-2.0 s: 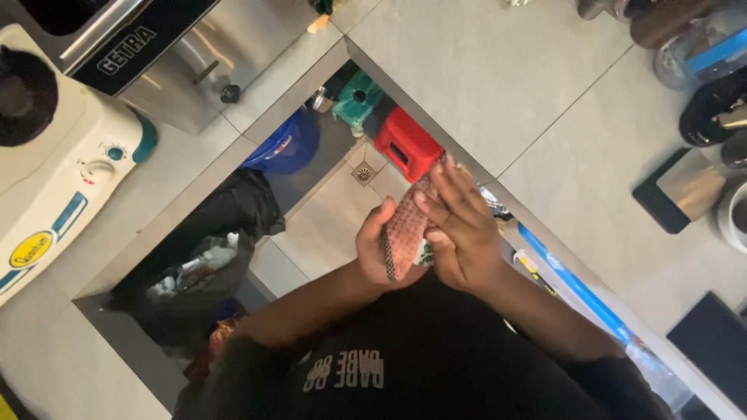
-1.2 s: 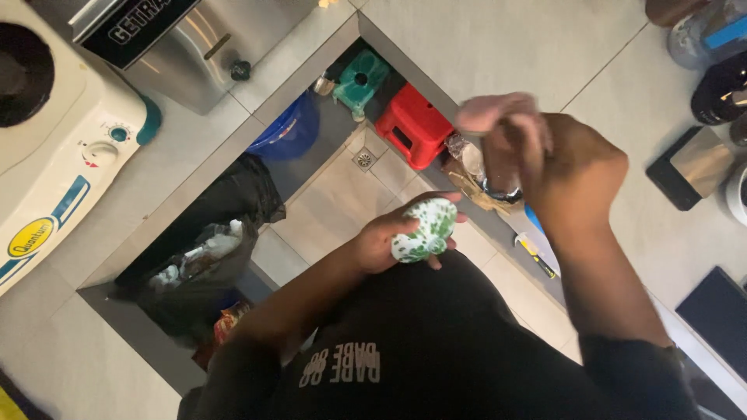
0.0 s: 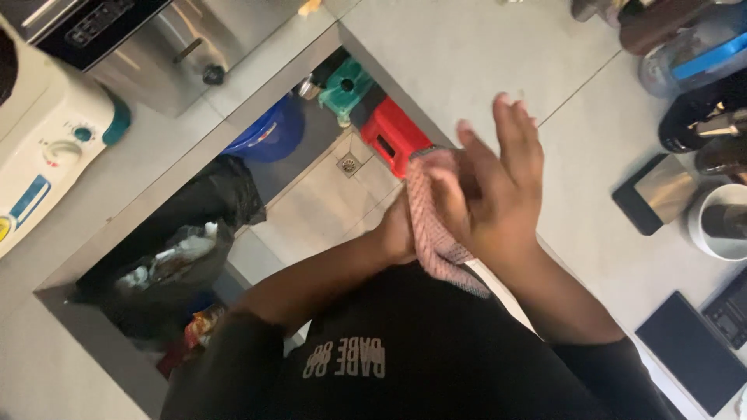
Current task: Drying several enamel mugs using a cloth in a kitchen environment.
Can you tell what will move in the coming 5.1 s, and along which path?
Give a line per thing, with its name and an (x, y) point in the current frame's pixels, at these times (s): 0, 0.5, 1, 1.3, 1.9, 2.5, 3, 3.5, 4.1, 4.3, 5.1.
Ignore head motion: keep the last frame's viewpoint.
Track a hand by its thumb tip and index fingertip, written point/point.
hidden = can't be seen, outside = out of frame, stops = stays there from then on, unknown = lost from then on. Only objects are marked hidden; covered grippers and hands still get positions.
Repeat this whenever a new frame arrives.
pink woven cloth: (434, 222) (564, 156) (640, 118) (669, 136) (619, 170) (496, 163) (366, 226) (370, 243) (399, 326) (430, 381) outside
green-speckled white enamel mug lid: hidden hidden hidden hidden hidden hidden hidden (335, 236) (381, 342) (410, 389) outside
left hand: (424, 169)/(459, 183) (518, 154)/(556, 147) (582, 154)/(611, 150) (593, 156)/(622, 153) (575, 133)/(633, 143) (476, 187)/(522, 181) (344, 213)/(395, 213) (299, 223)/(364, 201) (363, 310)/(433, 303) (424, 403)/(453, 357) outside
right hand: (439, 177)/(451, 139) (550, 191)/(554, 142) (617, 152)/(651, 90) (650, 170)/(671, 121) (617, 168)/(641, 119) (449, 254)/(430, 216) (341, 282)/(324, 259) (334, 342)/(363, 266) (397, 387)/(435, 331) outside/(416, 401) outside

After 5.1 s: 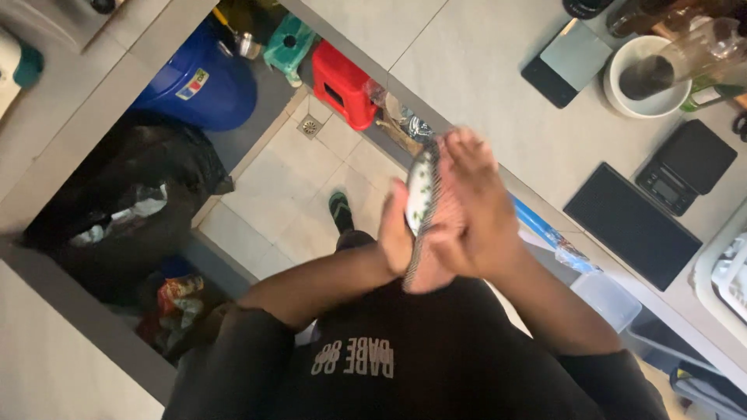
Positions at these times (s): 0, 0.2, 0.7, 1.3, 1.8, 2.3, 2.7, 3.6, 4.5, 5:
pink woven cloth: (439, 216) (443, 259) (457, 198) (411, 64) (397, 20) outside outside hidden outside outside
green-speckled white enamel mug lid: (419, 194) (465, 217) (437, 179) (411, 145) (370, 53) outside outside outside outside outside
left hand: (403, 187)/(468, 145) (443, 203)/(472, 159) (477, 201)/(492, 143) (410, 151)/(421, 123) (340, 18)/(410, 11) (413, 27)/(411, 6) outside outside outside outside
right hand: (434, 225)/(445, 161) (443, 248)/(461, 180) (491, 149)/(479, 96) (425, 128)/(428, 56) (412, 43)/(399, 1) outside outside (491, 8)/(484, 19) outside (489, 11)/outside

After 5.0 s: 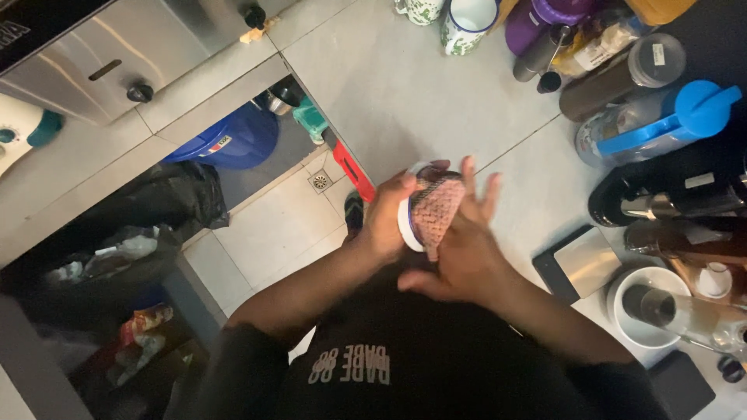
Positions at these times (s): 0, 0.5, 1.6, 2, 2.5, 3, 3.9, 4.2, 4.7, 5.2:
pink woven cloth: (437, 210) (424, 230) (404, 228) (407, 242) (377, 203) (271, 190) (324, 163) (376, 166) (422, 192) (430, 207)
green-speckled white enamel mug lid: (416, 212) (406, 202) (397, 205) (399, 229) (315, 210) (253, 161) hidden hidden (391, 207) hidden
left hand: (408, 179)/(441, 164) (392, 167)/(447, 174) (394, 161)/(427, 188) (423, 192)/(436, 212) (327, 233)/(339, 149) (224, 122)/(281, 128) (218, 103)/(288, 136) (331, 132)/(386, 163) (382, 183)/(435, 186) (411, 185)/(392, 208)
right hand: (397, 287)/(408, 208) (400, 326)/(397, 223) (398, 277)/(400, 234) (410, 255)/(406, 236) (352, 227)/(344, 216) (244, 224)/(242, 213) (293, 224)/(293, 192) (346, 219)/(343, 199) (408, 218)/(402, 175) (436, 204)/(430, 197)

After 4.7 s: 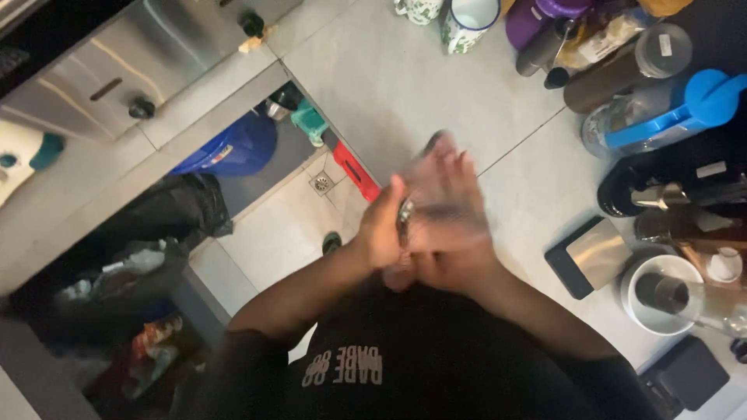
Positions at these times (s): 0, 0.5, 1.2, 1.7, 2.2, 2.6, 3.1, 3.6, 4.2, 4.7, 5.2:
pink woven cloth: (437, 204) (444, 218) (274, 235) (208, 281) (180, 300) (179, 286) (149, 257) (179, 288) (247, 279) (334, 302) (411, 242)
green-speckled white enamel mug lid: (405, 219) hidden hidden hidden (164, 271) hidden hidden hidden hidden (308, 281) (394, 201)
left hand: (396, 197)/(448, 195) (426, 198)/(406, 220) (257, 233)/(275, 242) (208, 280)/(197, 277) (151, 217)/(171, 249) (133, 289)/(148, 278) (138, 215)/(186, 227) (120, 281)/(219, 301) (212, 271)/(267, 295) (287, 260)/(293, 264) (406, 214)/(409, 183)
right hand: (423, 231)/(415, 187) (451, 214)/(444, 207) (276, 244)/(306, 235) (188, 305)/(215, 291) (175, 317)/(196, 298) (206, 303)/(220, 284) (171, 288)/(190, 247) (173, 303)/(183, 258) (225, 310)/(262, 249) (345, 289)/(345, 269) (391, 254)/(394, 232)

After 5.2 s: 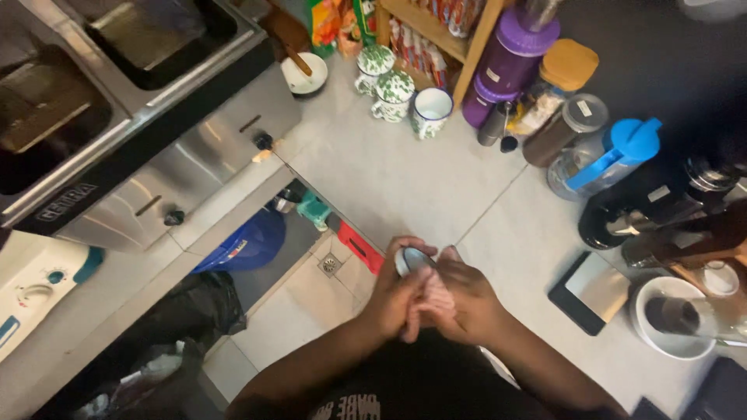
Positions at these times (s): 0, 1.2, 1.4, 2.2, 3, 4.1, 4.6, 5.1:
pink woven cloth: (434, 297) (417, 259) (435, 227) (421, 212) (469, 247) (434, 250) (433, 254) (437, 293)
green-speckled white enamel mug lid: (412, 264) hidden hidden (407, 237) (439, 254) (410, 241) (416, 240) (432, 248)
left hand: (425, 274)/(422, 247) (469, 246)/(469, 219) (410, 227)/(435, 223) (393, 214)/(433, 199) (420, 235)/(442, 208) (393, 223)/(433, 211) (395, 228)/(423, 211) (430, 263)/(430, 215)
right hand: (418, 311)/(417, 291) (440, 271)/(449, 227) (418, 295)/(428, 235) (420, 299)/(423, 244) (446, 307)/(443, 291) (411, 327)/(420, 265) (418, 327)/(420, 269) (448, 291)/(433, 281)

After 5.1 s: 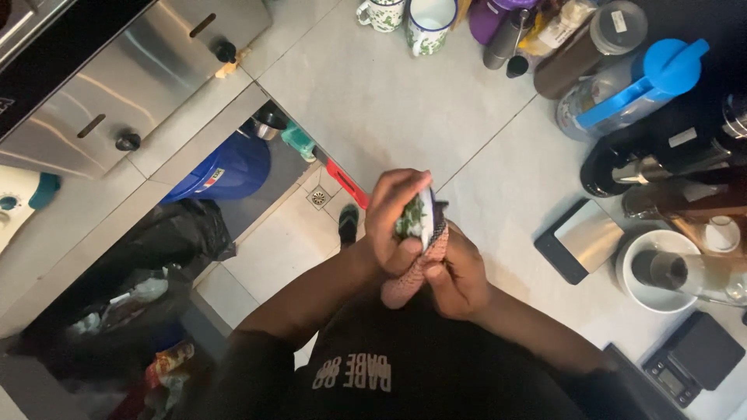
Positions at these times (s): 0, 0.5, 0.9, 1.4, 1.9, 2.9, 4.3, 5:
pink woven cloth: (420, 266) (415, 233) (413, 235) (390, 209) (371, 202) (293, 145) (400, 235) (419, 217)
green-speckled white enamel mug lid: (418, 218) (413, 197) (412, 196) hidden hidden (297, 98) hidden (414, 172)
left hand: (413, 236)/(419, 178) (392, 175)/(434, 174) (388, 189)/(419, 170) (437, 225)/(436, 195) (426, 212)/(417, 151) (314, 110)/(347, 108) (439, 225)/(441, 180) (413, 177)/(426, 156)
right hand: (432, 265)/(418, 251) (410, 253)/(416, 243) (408, 241)/(412, 231) (395, 281)/(403, 222) (389, 246)/(393, 208) (289, 236)/(305, 155) (425, 255)/(446, 171) (423, 261)/(432, 216)

